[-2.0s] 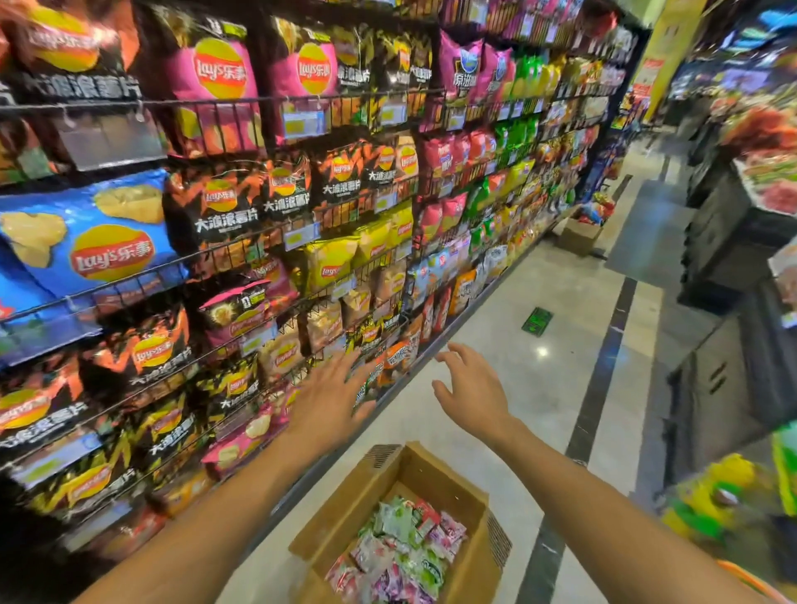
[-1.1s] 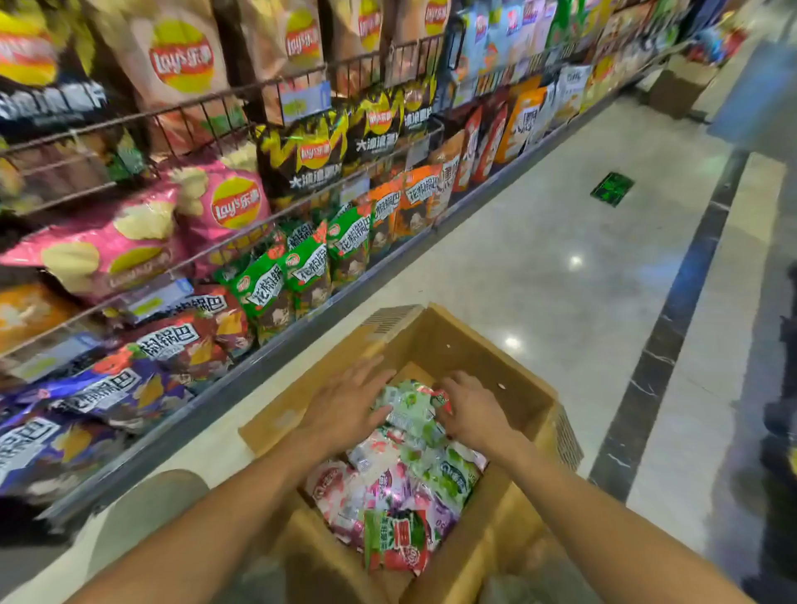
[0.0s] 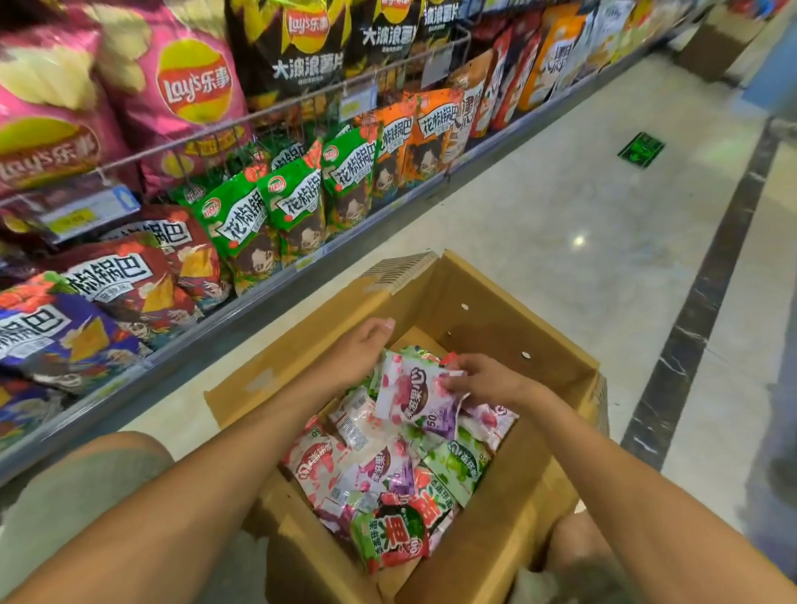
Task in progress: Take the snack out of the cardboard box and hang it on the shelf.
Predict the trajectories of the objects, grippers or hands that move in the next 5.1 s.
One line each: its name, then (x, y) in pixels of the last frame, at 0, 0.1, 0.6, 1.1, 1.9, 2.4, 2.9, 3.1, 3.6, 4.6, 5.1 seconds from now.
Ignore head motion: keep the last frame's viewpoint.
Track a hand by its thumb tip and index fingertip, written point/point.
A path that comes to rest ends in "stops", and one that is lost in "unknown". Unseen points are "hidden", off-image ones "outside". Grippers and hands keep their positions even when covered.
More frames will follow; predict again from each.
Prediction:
purple and white grape candy packet: (420, 394) (427, 347) (392, 325) (380, 314) (384, 307) (386, 139) hidden hidden hidden hidden hidden
red and green watermelon candy packet: (389, 536) (389, 536) (389, 536) (388, 534) (414, 337) (452, 148) hidden hidden hidden hidden hidden
left hand: (392, 319)/(394, 320) (390, 308)/(388, 310) (387, 332)/(385, 311) (374, 314)/(374, 301) (392, 285)/(389, 290) (420, 195)/(413, 170) unknown
right hand: (441, 381)/(445, 382) (454, 351)/(452, 351) (411, 389)/(409, 366) (417, 500)/(416, 497) (427, 300)/(424, 306) (457, 127)/(519, 76) unknown

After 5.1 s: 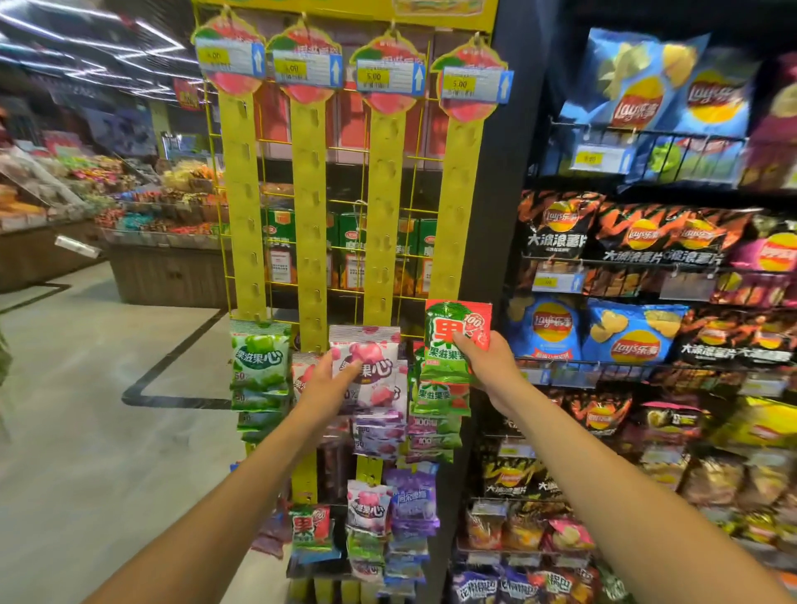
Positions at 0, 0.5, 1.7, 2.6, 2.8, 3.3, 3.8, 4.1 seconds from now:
purple and white grape candy packet: (365, 370) (352, 375) (351, 391) (380, 357) (380, 352) (380, 371) stops
left hand: (363, 347)/(345, 338) (348, 355)/(330, 347) (346, 371)/(327, 360) (362, 359)/(355, 349) (363, 355)/(356, 346) (362, 374)/(357, 362) (375, 396)/(357, 360) (463, 438)/(452, 391)
right hand: (451, 329)/(451, 337) (445, 340)/(443, 349) (445, 352)/(464, 356) (394, 369)/(409, 355) (396, 364)/(405, 353) (400, 385)/(406, 370) (423, 399)/(425, 386) (516, 442)/(517, 418)

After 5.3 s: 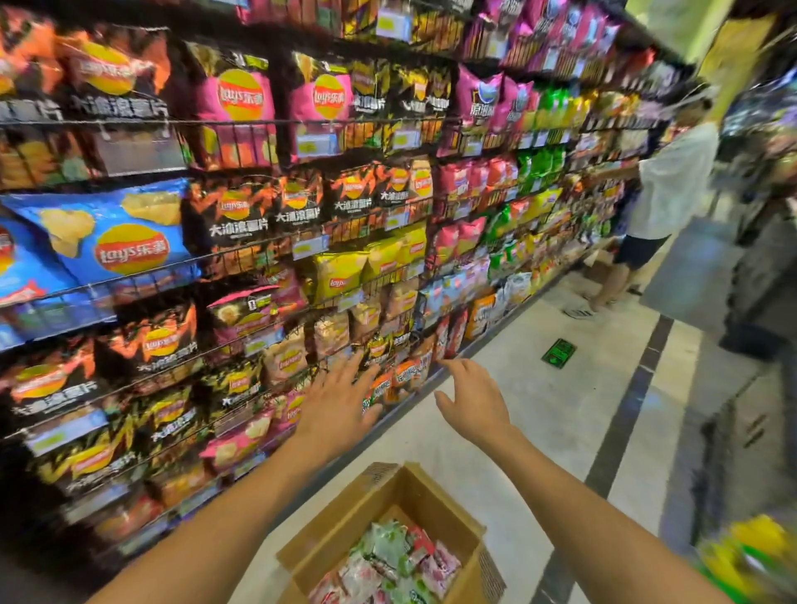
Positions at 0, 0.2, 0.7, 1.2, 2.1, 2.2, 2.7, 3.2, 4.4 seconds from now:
light green grape candy packet: (386, 543) (386, 543) (386, 543) (386, 543) (376, 540) (377, 540) (373, 536) (368, 535) (359, 532)
red and green watermelon candy packet: (417, 547) (417, 547) (417, 547) (417, 547) hidden hidden hidden (413, 541) (376, 568)
left hand: (380, 401)/(374, 360) (379, 401)/(373, 368) (375, 491)/(369, 467) (370, 559)/(369, 534) (370, 569)/(369, 533) (375, 570)/(370, 531) (372, 534)/(372, 528) (366, 522)/(366, 522) (355, 513)/(354, 511)
right hand: (435, 388)/(443, 359) (429, 387)/(437, 365) (412, 481)/(413, 465) (403, 555)/(401, 535) (391, 534)/(386, 534) (392, 529)/(388, 532) (400, 524)/(396, 530) (394, 575)/(411, 546) (390, 562)/(400, 569)

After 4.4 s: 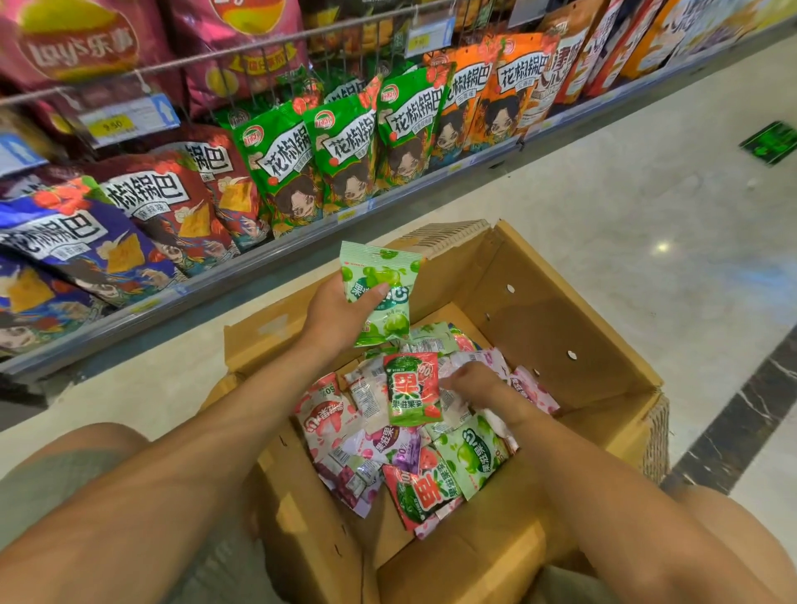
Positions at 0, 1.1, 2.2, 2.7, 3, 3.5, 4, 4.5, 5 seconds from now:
red and green watermelon candy packet: (412, 387) (515, 176) hidden hidden hidden hidden hidden hidden hidden
left hand: (382, 283)/(379, 278) outside unknown
right hand: (437, 382)/(454, 396) (529, 210)/(536, 214) unknown

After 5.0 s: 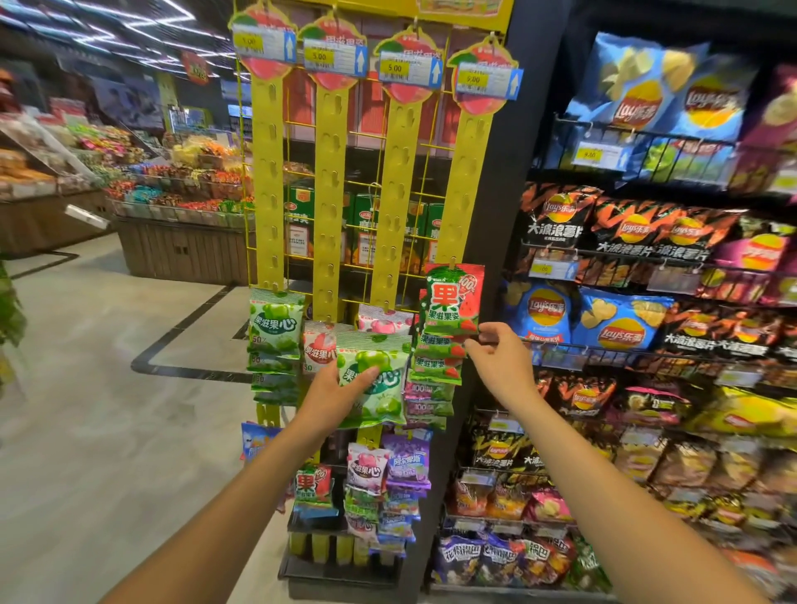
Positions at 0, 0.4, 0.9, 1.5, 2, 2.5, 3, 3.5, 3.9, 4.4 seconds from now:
light green grape candy packet: (372, 379) (371, 408) (311, 355) (274, 279) (271, 291) (271, 295) (271, 295) hidden hidden hidden
left hand: (378, 361)/(360, 353) (379, 391)/(363, 386) (283, 356)/(277, 345) (249, 286)/(251, 266) (249, 301)/(249, 277) (257, 321)/(253, 286) (386, 417)/(394, 378) (615, 586)/(625, 538) outside outside
right hand: (468, 337)/(479, 326) (415, 405)/(427, 371) (330, 367)/(345, 334) (294, 288)/(307, 266) (294, 303)/(306, 281) (297, 314)/(311, 292) (435, 414)/(450, 382) outside/(726, 574) outside outside

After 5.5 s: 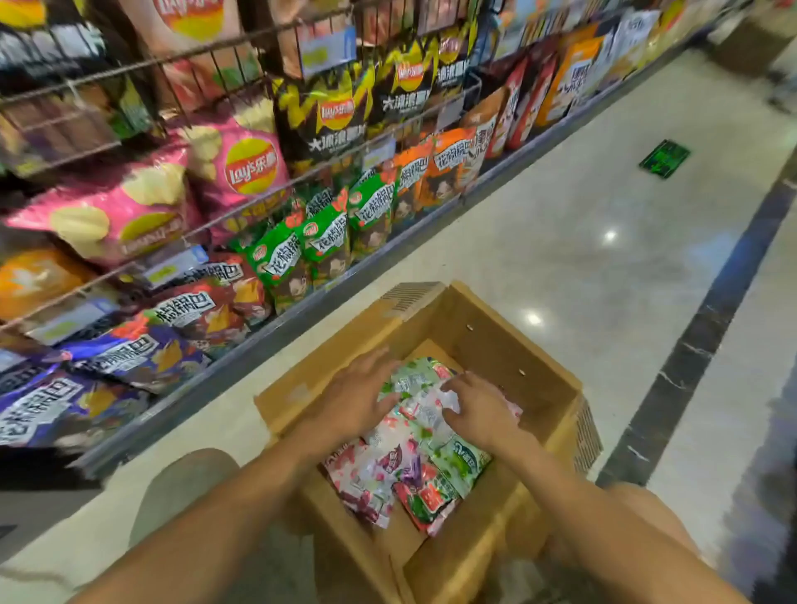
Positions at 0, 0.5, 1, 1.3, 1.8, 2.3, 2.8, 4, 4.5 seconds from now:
pink and white peach candy packet: (392, 431) (392, 431) (373, 427) (402, 415) (411, 381) (366, 348) (346, 345) (302, 127) hidden
purple and white grape candy packet: (397, 460) (397, 460) (397, 460) (397, 460) (397, 460) (397, 460) (387, 457) (445, 355) outside
left hand: (400, 396)/(399, 362) (369, 366)/(381, 369) (352, 338)/(382, 353) (369, 333)/(391, 354) (411, 386)/(414, 359) (372, 339)/(371, 331) (357, 336)/(353, 326) (327, 204)/(326, 192) unknown
right hand: (443, 414)/(445, 392) (425, 440)/(422, 425) (397, 424)/(401, 425) (409, 391)/(417, 398) (441, 355)/(429, 360) (421, 381)/(419, 388) (394, 468)/(396, 438) (436, 362)/(444, 355) outside

